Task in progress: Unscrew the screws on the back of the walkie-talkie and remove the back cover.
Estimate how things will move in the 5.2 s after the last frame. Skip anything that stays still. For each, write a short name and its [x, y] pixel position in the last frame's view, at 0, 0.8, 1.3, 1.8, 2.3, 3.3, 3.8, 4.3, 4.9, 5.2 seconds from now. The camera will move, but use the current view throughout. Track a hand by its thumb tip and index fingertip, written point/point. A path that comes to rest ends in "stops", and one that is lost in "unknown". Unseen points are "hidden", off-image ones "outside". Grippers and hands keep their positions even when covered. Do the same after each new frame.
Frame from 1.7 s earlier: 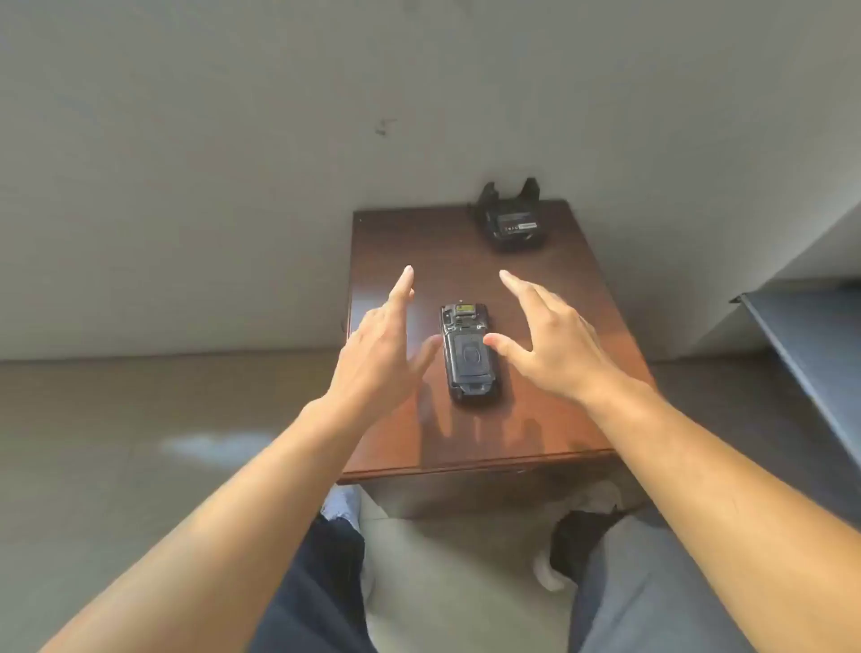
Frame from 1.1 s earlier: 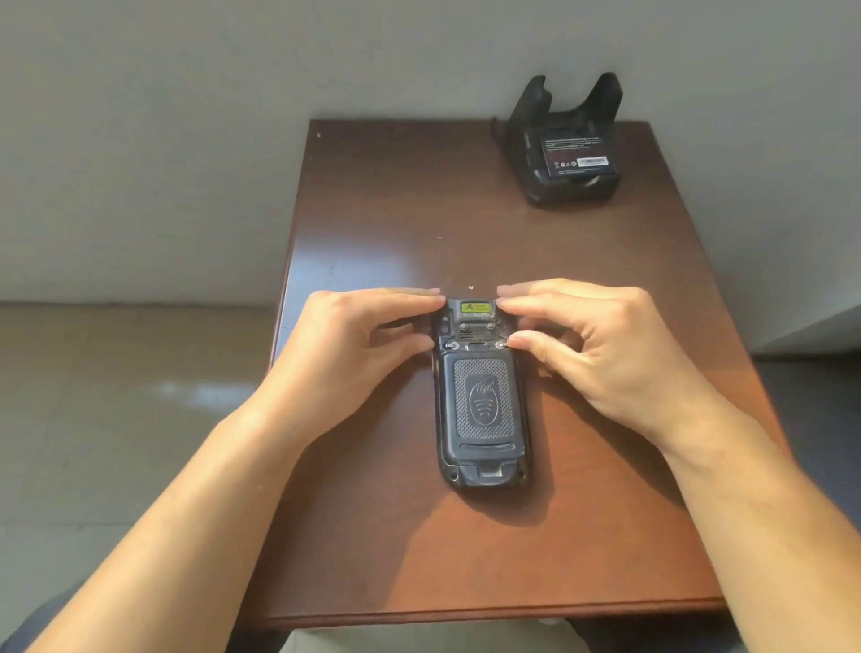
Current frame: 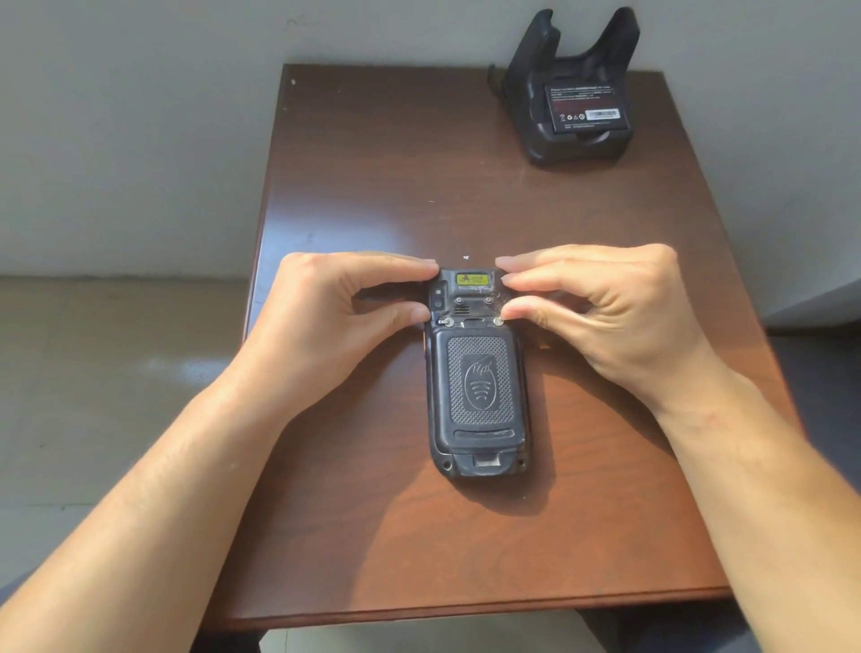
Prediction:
left hand: [423, 309]/[430, 259] [441, 315]/[443, 262] [447, 307]/[435, 267] [449, 303]/[433, 271] [439, 304]/[431, 273] [444, 303]/[431, 275] [450, 290]/[446, 262] stops
right hand: [508, 300]/[515, 277] [501, 301]/[514, 281] [506, 301]/[516, 280] [506, 301]/[518, 281] [507, 300]/[517, 283] [504, 300]/[518, 283] [459, 328]/[468, 305] [444, 497]/[467, 329] [451, 509]/[452, 321] [462, 447]/[447, 312]

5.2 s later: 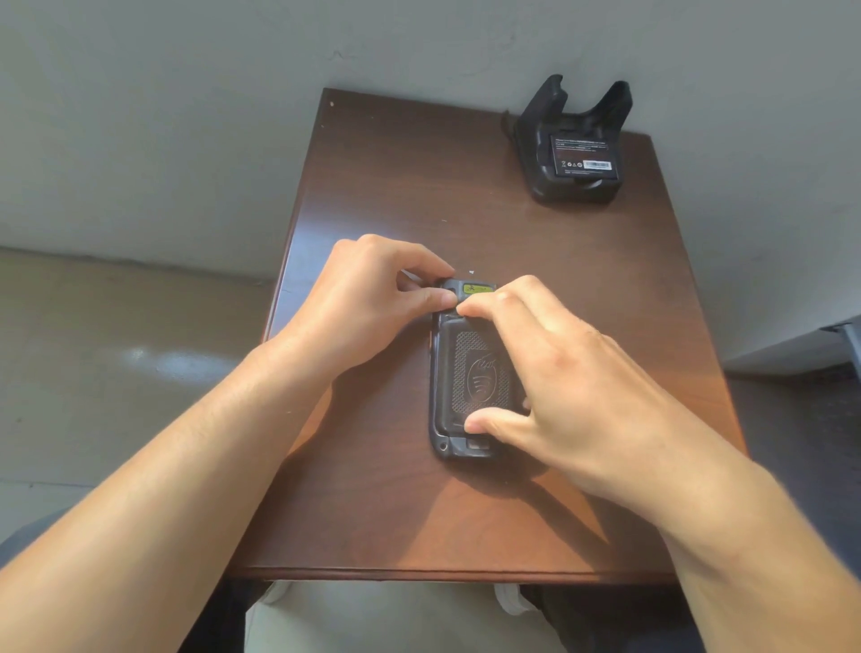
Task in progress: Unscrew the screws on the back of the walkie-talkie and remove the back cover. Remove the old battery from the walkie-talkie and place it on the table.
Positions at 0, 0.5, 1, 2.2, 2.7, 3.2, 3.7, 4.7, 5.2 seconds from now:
black textured back cover: [480, 377] [479, 377] [579, 362] [583, 406] stops
black battery with red and white label: hidden hidden [476, 383] [476, 383] [473, 382] [471, 381] [472, 378] [530, 369] [604, 282]
right hand: [460, 429]/[459, 312] [493, 357]/[464, 319] [595, 334]/[567, 305] [524, 371]/[520, 298] [461, 434]/[453, 331] [469, 418]/[487, 370] [466, 420]/[479, 353] [533, 417]/[531, 330] [600, 317]/[588, 253]

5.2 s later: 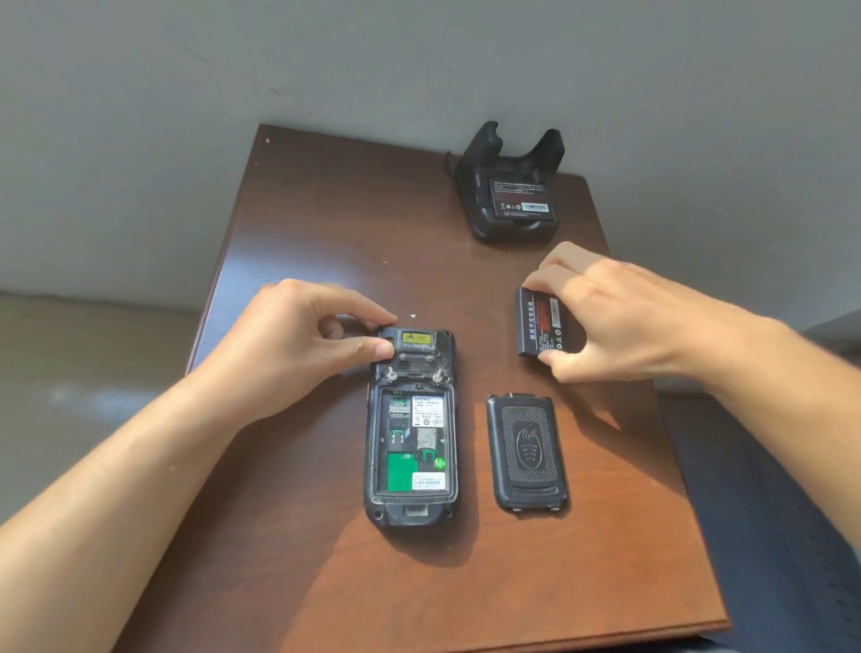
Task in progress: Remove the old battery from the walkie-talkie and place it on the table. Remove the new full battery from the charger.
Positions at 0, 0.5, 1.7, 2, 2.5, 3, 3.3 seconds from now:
black battery with red and white label: [543, 324] [519, 322] stops
black battery with barcode label: [521, 199] [521, 199] [521, 199] [519, 195] [519, 195] [523, 192] [530, 180]
right hand: [540, 361]/[529, 294] [517, 359]/[505, 288] [528, 219]/[520, 173] [521, 210]/[514, 174] [516, 225]/[513, 188] [527, 215]/[518, 177] [537, 206]/[524, 167]

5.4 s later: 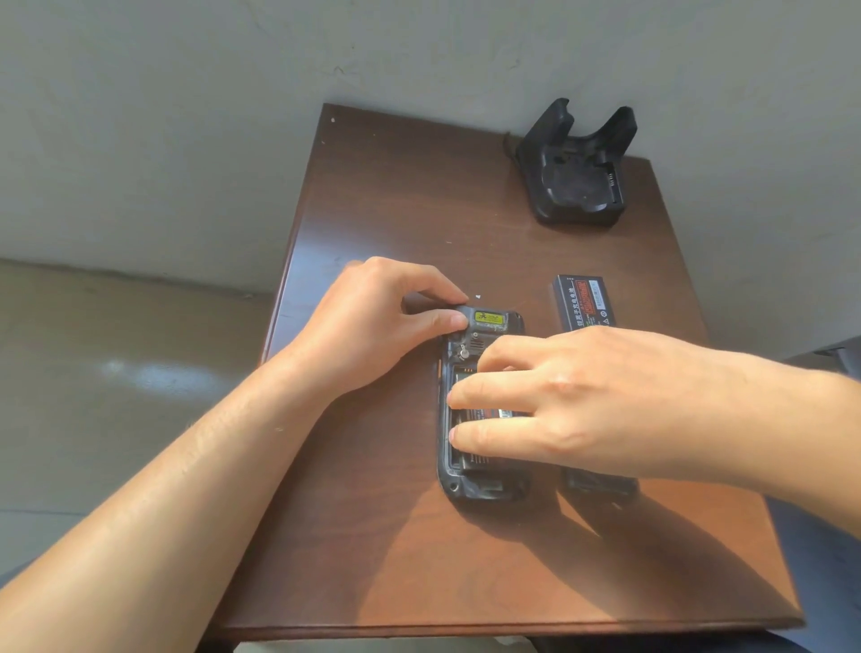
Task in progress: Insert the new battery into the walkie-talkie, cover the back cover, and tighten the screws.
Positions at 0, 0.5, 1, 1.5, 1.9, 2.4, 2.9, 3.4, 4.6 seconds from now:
black textured back cover: [599, 481] [599, 481] [599, 481] [599, 481] [599, 481] [599, 481] [599, 481] [561, 414] [493, 407]

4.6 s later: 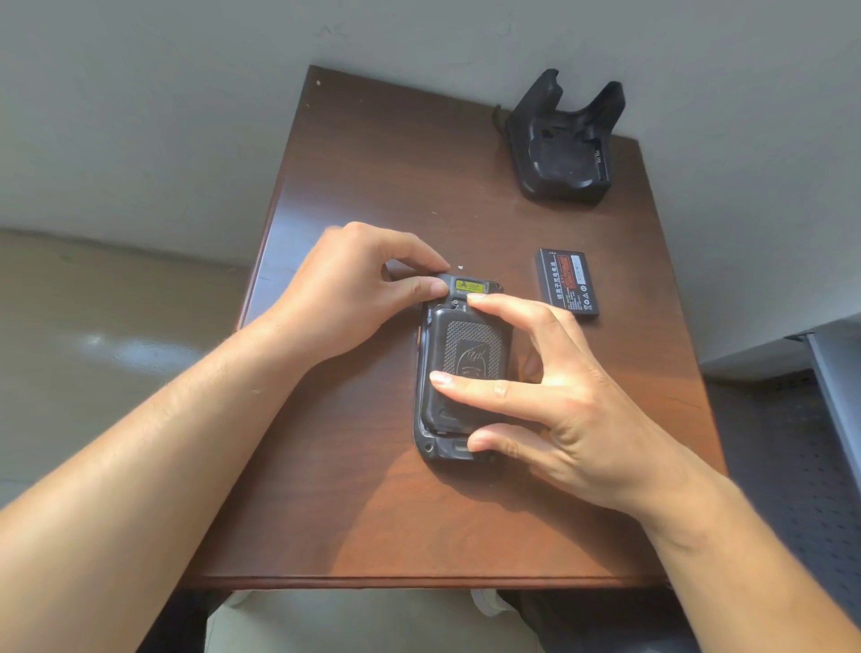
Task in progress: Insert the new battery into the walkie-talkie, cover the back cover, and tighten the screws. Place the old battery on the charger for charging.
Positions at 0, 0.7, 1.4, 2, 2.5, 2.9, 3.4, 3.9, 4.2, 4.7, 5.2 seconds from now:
black textured back cover: [470, 370] [463, 379] [468, 390] [466, 382] stops
black battery with red and white label: [568, 283] [568, 283] [568, 283] [568, 283] [568, 283] [568, 283] [568, 283] [568, 283] [565, 281] [574, 248] [573, 284]
left hand: [445, 284]/[447, 270] [445, 284]/[446, 269] [453, 346]/[461, 318] [450, 338]/[451, 323] [448, 338]/[442, 320] [443, 335]/[435, 321] [437, 331]/[432, 320] [438, 323]/[432, 291] [421, 316]/[429, 301] [416, 313]/[429, 297] [411, 305]/[429, 293]
right hand: [468, 424]/[441, 371] [476, 420]/[440, 379] [479, 412]/[459, 355] [501, 330]/[498, 320] [493, 340]/[497, 323] [493, 338]/[500, 327] [496, 333]/[500, 328] [552, 267]/[593, 247] [533, 282]/[583, 273] [559, 282]/[559, 230] [553, 283]/[595, 258]

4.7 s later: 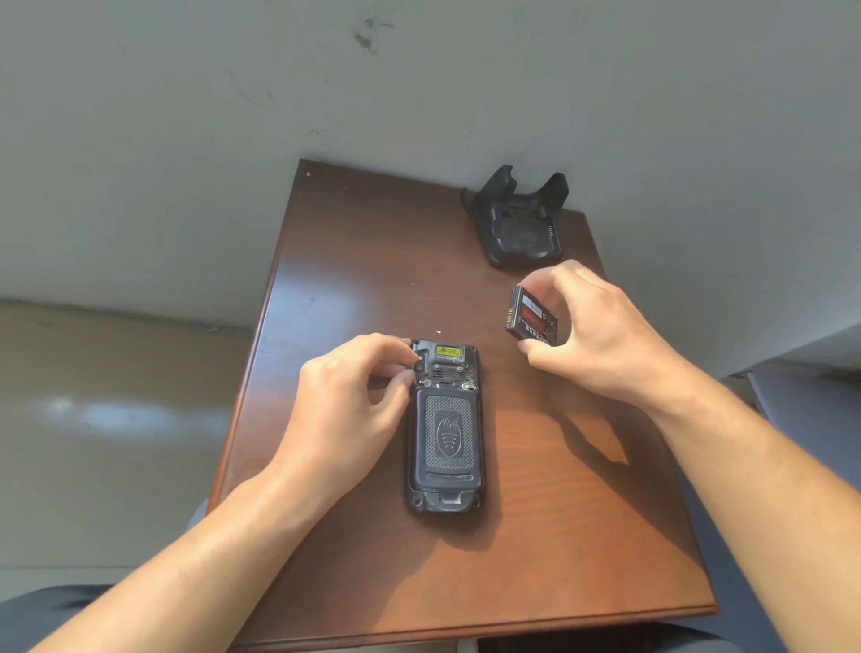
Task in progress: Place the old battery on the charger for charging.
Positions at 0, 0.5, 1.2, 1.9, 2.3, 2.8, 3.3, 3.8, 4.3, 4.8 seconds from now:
black battery with red and white label: [533, 318] [537, 345] [541, 359] [551, 234] [537, 215] [533, 206] [527, 221] stops
left hand: [401, 377]/[412, 363] [396, 371]/[412, 360] [394, 374]/[412, 358] [396, 375]/[425, 334] [397, 387]/[431, 342] [397, 388]/[430, 346] [397, 381]/[431, 349] [394, 381]/[432, 349] [400, 378]/[438, 348] [398, 381]/[432, 354]
right hand: [524, 344]/[520, 300] [519, 343]/[554, 319] [569, 368]/[510, 320] [553, 267]/[547, 226] [534, 239]/[521, 210] [534, 226]/[525, 199] [533, 238]/[524, 214] [537, 246]/[538, 226] [541, 238]/[532, 212] [531, 249]/[528, 209]

